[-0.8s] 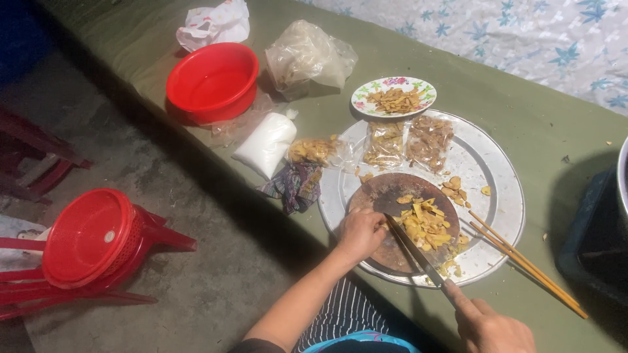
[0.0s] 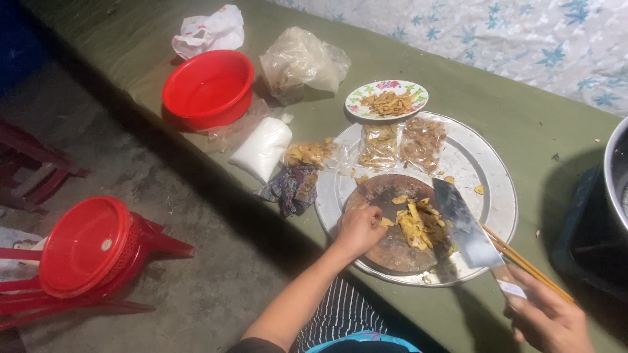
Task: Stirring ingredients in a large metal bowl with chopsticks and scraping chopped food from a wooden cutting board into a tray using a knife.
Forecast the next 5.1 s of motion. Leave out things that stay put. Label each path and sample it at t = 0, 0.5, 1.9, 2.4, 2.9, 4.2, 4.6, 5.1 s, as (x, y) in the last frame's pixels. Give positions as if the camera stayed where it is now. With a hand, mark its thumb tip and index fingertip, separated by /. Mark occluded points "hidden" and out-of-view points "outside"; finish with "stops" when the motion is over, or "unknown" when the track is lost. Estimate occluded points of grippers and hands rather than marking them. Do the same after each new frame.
cleaver with wooden handle: (475, 238) (494, 277) (483, 277) (483, 275) stops
left hand: (383, 227)/(384, 215) (377, 227)/(378, 236) (417, 220)/(423, 214) (414, 211)/(419, 213) (422, 225)/(419, 224) (406, 204)/(408, 209) (404, 205)/(396, 208) (404, 211)/(399, 212)
right hand: (509, 302)/(509, 271) (533, 347)/(525, 313) (524, 346)/(517, 315) (524, 345)/(517, 313) (525, 345)/(518, 313) (523, 341)/(514, 310) stops

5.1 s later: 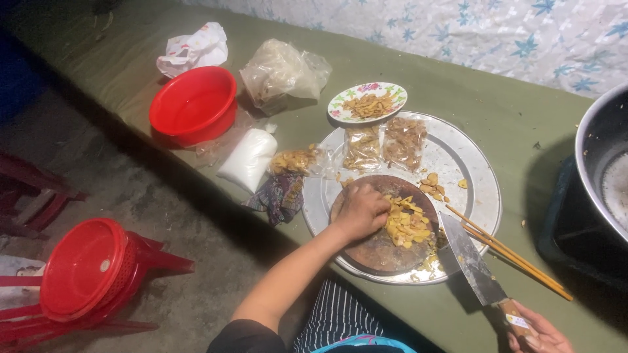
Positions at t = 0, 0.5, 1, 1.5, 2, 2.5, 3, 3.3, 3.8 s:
left hand: (391, 214)/(386, 216) (386, 216)/(401, 208) (389, 216)/(388, 217) (374, 202)/(374, 200) (396, 226)/(403, 208) (389, 205)/(396, 206) (404, 209)/(389, 215) (384, 207)/(382, 209) (391, 220)/(394, 211)

